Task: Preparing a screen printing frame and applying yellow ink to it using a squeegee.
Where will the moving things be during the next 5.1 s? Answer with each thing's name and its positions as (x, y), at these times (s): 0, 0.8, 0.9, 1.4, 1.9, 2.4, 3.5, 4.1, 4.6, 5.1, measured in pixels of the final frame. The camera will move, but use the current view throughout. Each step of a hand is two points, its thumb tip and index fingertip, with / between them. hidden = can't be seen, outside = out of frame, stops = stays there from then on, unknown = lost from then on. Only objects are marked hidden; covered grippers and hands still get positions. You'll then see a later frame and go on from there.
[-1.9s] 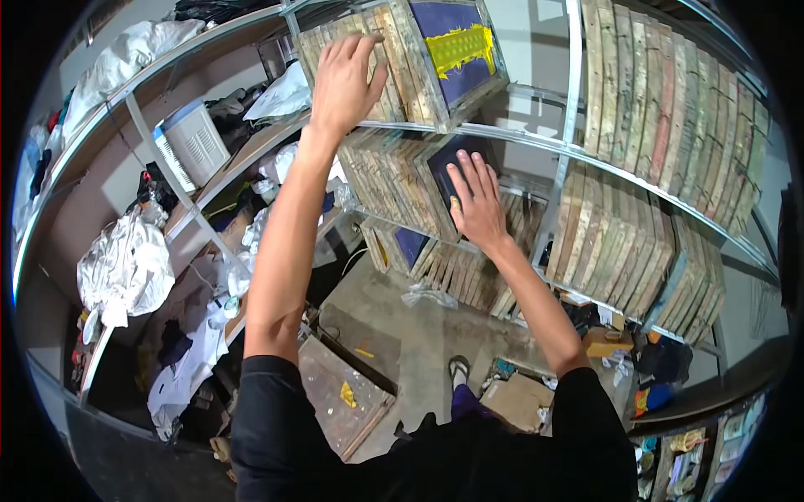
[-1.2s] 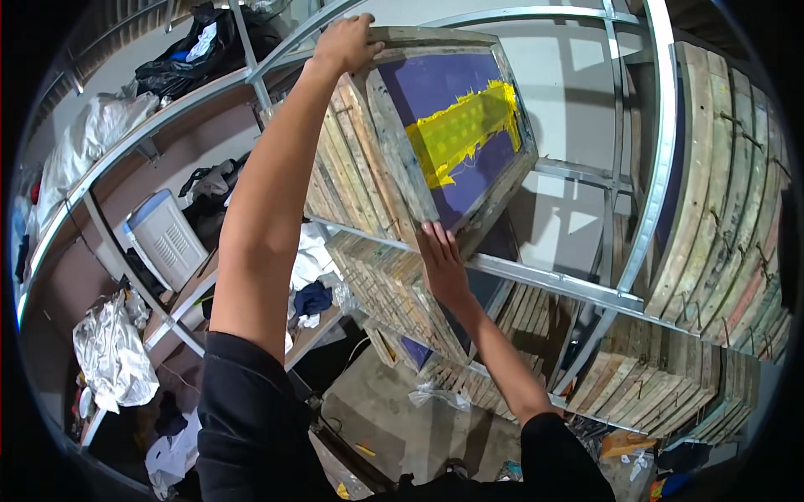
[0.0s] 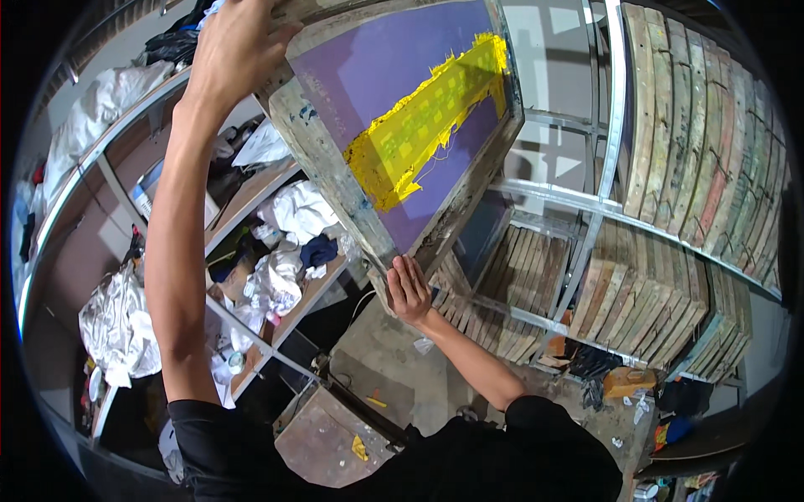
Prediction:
right hand: (394, 278)/(389, 267) outside outside unknown

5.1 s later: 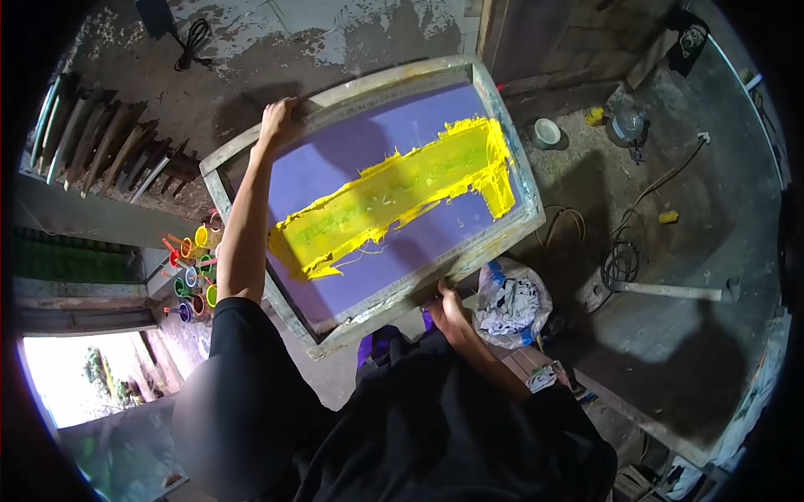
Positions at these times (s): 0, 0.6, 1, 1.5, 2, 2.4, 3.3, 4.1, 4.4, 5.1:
wooden screen printing frame with purple mesh and yellow ink: (379, 201) (395, 195) (404, 203) (393, 203) (411, 203) (416, 205) (410, 199) (415, 197) (401, 195) (313, 194)
left hand: (303, 123)/(302, 101) (323, 138)/(320, 120) (338, 148)/(338, 131) (304, 188)/(286, 176) (327, 299)/(318, 302) (325, 297)/(321, 302) (333, 294)/(327, 290) (299, 320)/(298, 318) (217, 294)/(217, 291) (216, 251)/(215, 248)
right hand: (447, 276)/(434, 274) (430, 273)/(429, 269) (427, 281)/(427, 276) (494, 275)/(495, 271) (562, 189)/(570, 196) (560, 204)/(571, 203) (512, 233)/(532, 229) (446, 260)/(461, 239) (425, 273)/(438, 251) (296, 278)/(296, 262)

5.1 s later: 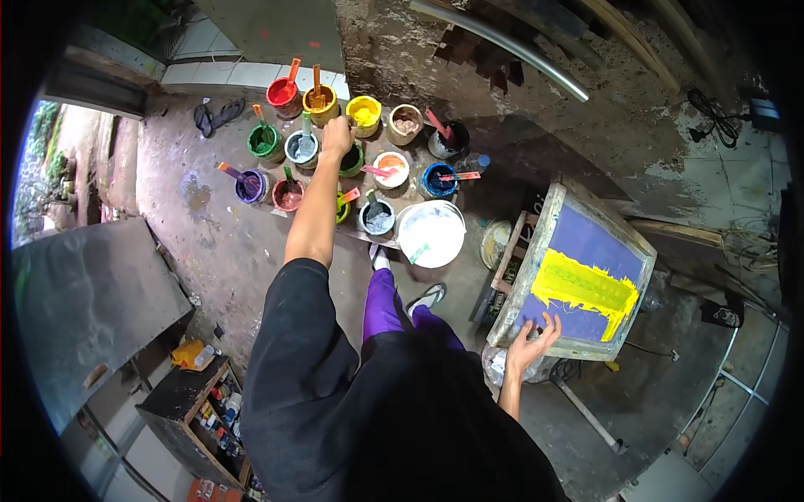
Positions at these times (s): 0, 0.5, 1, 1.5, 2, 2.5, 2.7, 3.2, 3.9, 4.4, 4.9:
small tub of bright yellow ink: (363, 114) (366, 124) (369, 125) (377, 136) (381, 122) stops
yellow ink-coated spatula: (361, 118) (361, 118) (373, 122) (382, 128) (390, 117) (380, 118) (377, 118) (380, 116) (384, 130) (385, 136) (395, 142)
left hand: (353, 131)/(351, 124) (360, 120)/(355, 106) (356, 143)/(351, 121) (377, 159)/(359, 120) (379, 153)/(356, 116) (383, 151)/(367, 122) (383, 150)/(371, 116) (383, 146)/(375, 112) (388, 137)/(379, 115) (384, 139)/(378, 116) (384, 146)/(381, 119)
right hand: (531, 325)/(546, 316) (398, 157)/(393, 135) (388, 125)/(381, 119) (393, 120)/(388, 114) (405, 113)/(404, 107) (398, 122)/(397, 121) (395, 118)/(396, 118) (400, 122)/(402, 122) (392, 155)/(396, 147) (405, 167)/(407, 156) (422, 169)/(422, 164)

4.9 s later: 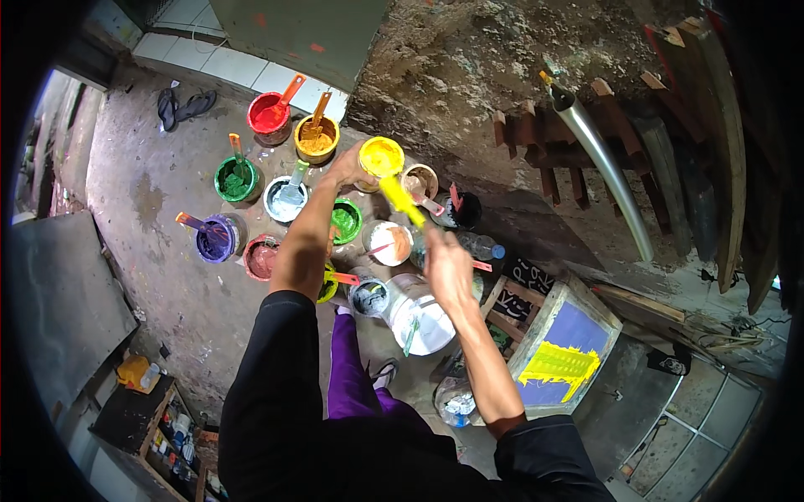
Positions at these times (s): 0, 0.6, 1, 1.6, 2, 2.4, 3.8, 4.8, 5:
small tub of bright yellow ink: (379, 161) (378, 155) (379, 154) (380, 154) (375, 156) (377, 173) (509, 327) hidden hidden
yellow ink-coated spatula: (403, 203) (385, 164) (388, 171) (395, 192) (398, 218) (452, 229) (541, 367) (557, 373) (557, 373)
left hand: (372, 183)/(372, 146) (372, 179)/(374, 139) (372, 176)/(374, 139) (373, 175)/(373, 139) (370, 177)/(369, 140) (360, 192)/(363, 149) (468, 394)/(471, 376) (542, 431)/(538, 426) (537, 447)/(534, 443)
right hand: (432, 244)/(430, 235) (388, 204)/(398, 190) (389, 204)/(395, 197) (403, 229)/(408, 217) (415, 242)/(421, 233) (477, 280)/(467, 279) (524, 384)/(534, 381) (357, 447)/(353, 443) (317, 404)/(315, 398)

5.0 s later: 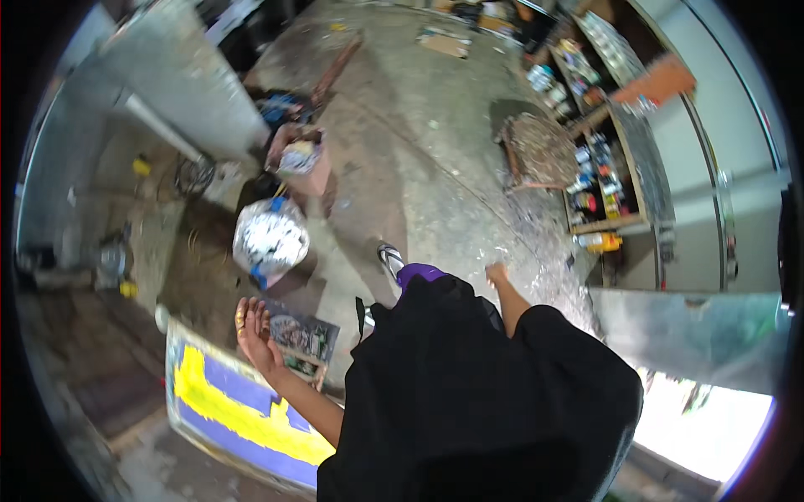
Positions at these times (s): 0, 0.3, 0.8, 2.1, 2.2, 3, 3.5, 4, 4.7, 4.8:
left hand: (250, 313)/(245, 299) (297, 221)/(293, 210) (401, 110)/(397, 107) (429, 9)/(425, 11) (438, 3)/(434, 5) outside outside outside (456, 19)/(448, 21) (452, 19)/(440, 25)
right hand: (485, 267)/(486, 275) (477, 290)/(476, 295) (505, 177)/(505, 178) (505, 132)/(507, 137) (514, 109)/(516, 116) (535, 67)/(540, 73) (556, 61)/(562, 66) (543, 74)/(548, 80) (562, 70)/(569, 74) (554, 69)/(562, 74)

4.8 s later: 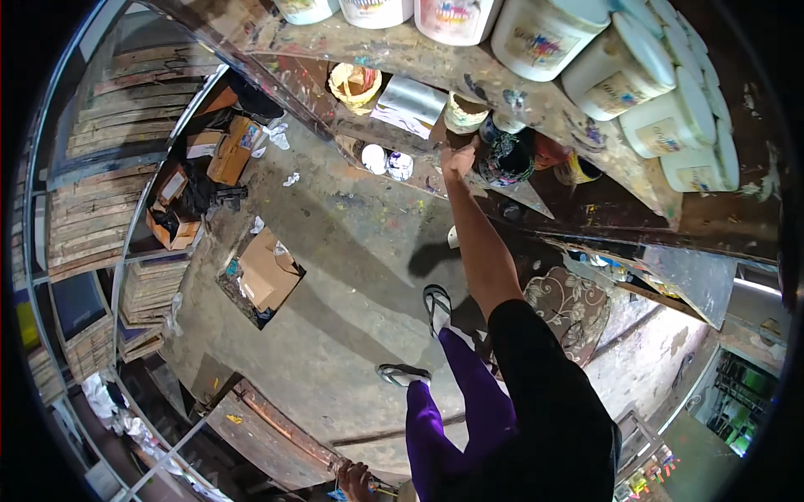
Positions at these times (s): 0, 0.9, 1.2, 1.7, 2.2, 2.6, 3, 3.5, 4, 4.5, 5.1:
metal-handled squeegee with purple-stained blade: (410, 105) (410, 105) (417, 94) (416, 101) (404, 133) (404, 133) (404, 133) (404, 133) (404, 133) (404, 133) hidden
open cup crusted with beige ink: (466, 113) (466, 113) (466, 113) (466, 113) (466, 113) (495, 73) (471, 120) (455, 98) (472, 103) hidden hidden
left hand: (353, 471)/(349, 460) (386, 454)/(380, 447) (396, 457)/(385, 448) (400, 461)/(401, 456) (409, 431)/(408, 423) (416, 448)/(404, 433) (404, 446)/(399, 435) (392, 436)/(390, 427) (386, 432)/(380, 426) (368, 463)/(366, 460) (382, 453)/(375, 447)
right hand: (448, 139)/(470, 131) (455, 116)/(493, 110) (459, 100)/(486, 112) (444, 103)/(483, 116) (447, 115)/(479, 109) (470, 91)/(505, 96) (449, 127)/(499, 110) (431, 115)/(458, 115) (445, 287)/(448, 273) (463, 384)/(465, 376) (480, 425)/(484, 421)

